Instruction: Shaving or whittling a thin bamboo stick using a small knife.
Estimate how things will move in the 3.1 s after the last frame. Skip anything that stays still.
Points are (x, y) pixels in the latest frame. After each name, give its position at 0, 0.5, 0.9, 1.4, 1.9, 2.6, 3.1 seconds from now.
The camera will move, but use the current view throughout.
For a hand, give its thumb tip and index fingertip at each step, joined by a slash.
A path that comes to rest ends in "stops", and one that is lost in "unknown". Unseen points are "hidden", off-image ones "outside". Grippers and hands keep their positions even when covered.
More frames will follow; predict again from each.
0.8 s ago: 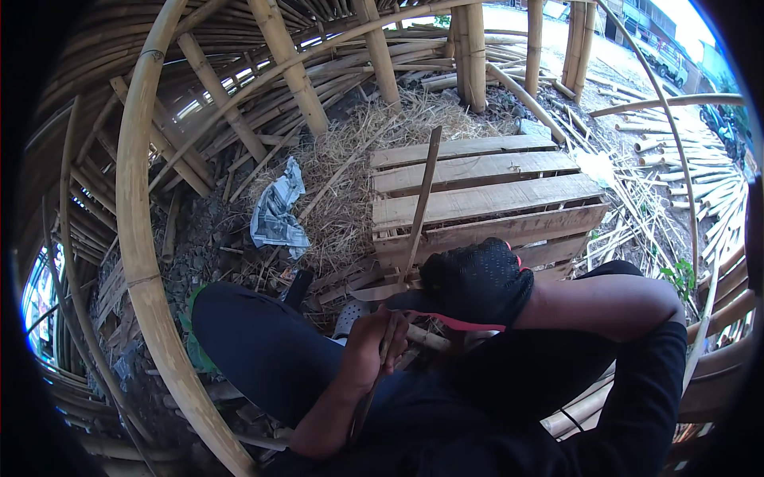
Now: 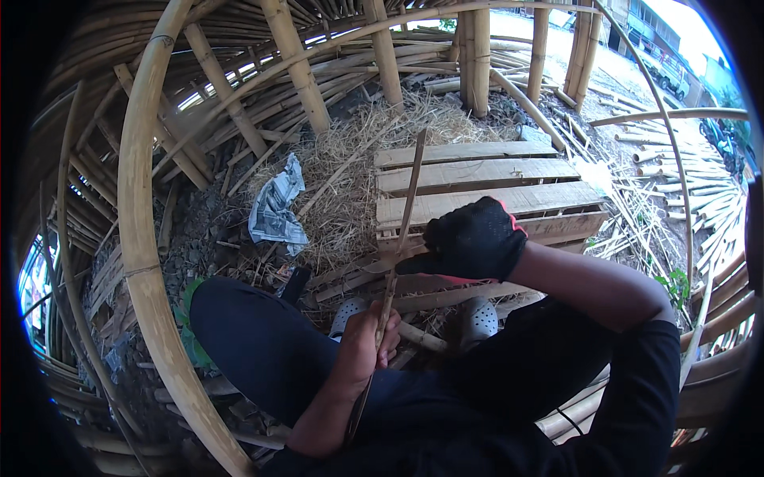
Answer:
thin bamboo stick: (394, 277) (401, 281) (390, 281) (400, 282) (394, 284) (411, 288) (416, 286)
small knife: (396, 262) (389, 287) (423, 147) (403, 264) (411, 183) (411, 245) hidden
left hand: (373, 299)/(389, 327) (379, 305)/(397, 333) (373, 302)/(389, 331) (381, 310)/(400, 332) (372, 308)/(395, 336) (391, 323)/(392, 351) (389, 321)/(392, 349)
right hand: (412, 275)/(444, 246) (397, 266)/(433, 261) (441, 161)/(454, 156) (417, 250)/(435, 250) (441, 173)/(456, 165) (426, 232)/(454, 241) (501, 103)/(515, 127)

